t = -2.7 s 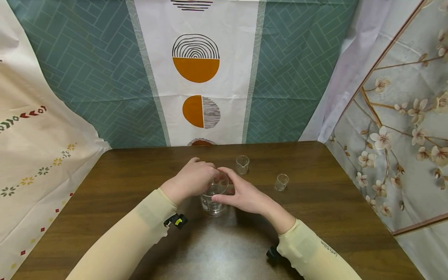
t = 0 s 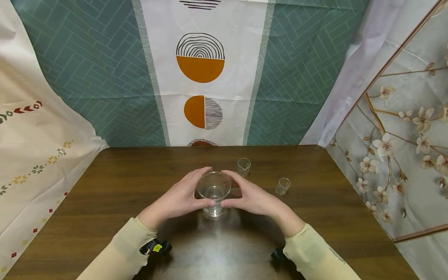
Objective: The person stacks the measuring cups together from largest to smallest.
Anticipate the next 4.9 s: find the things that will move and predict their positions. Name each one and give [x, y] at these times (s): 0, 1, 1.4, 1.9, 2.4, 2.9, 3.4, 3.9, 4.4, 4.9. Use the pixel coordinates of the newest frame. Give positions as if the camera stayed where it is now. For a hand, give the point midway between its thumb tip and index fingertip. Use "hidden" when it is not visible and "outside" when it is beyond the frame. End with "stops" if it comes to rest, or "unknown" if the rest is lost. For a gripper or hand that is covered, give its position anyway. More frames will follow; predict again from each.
right hand: [219, 187] [229, 181] [233, 178] [236, 175] [238, 172] [243, 167] [240, 164] [239, 163] stops

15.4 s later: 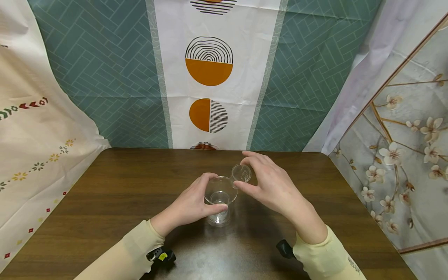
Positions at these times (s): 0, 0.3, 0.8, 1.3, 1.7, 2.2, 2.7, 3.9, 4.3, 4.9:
small clear glass beaker (second smallest): [241, 175] [239, 176] [238, 177] [235, 179] [233, 179] [231, 181] [227, 184] [223, 188] stops
right hand: [237, 176] [236, 177] [233, 179] [230, 181] [228, 180] [226, 182] [222, 185] [219, 189] stops

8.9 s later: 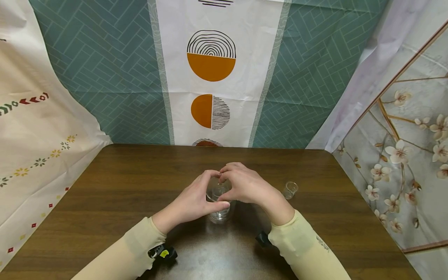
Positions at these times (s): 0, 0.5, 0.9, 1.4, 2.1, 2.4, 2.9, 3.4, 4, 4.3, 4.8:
small clear glass beaker (second smallest): [221, 193] [221, 193] [221, 194] [221, 194] [221, 195] [221, 195] [220, 196] [220, 196] [219, 209] stops

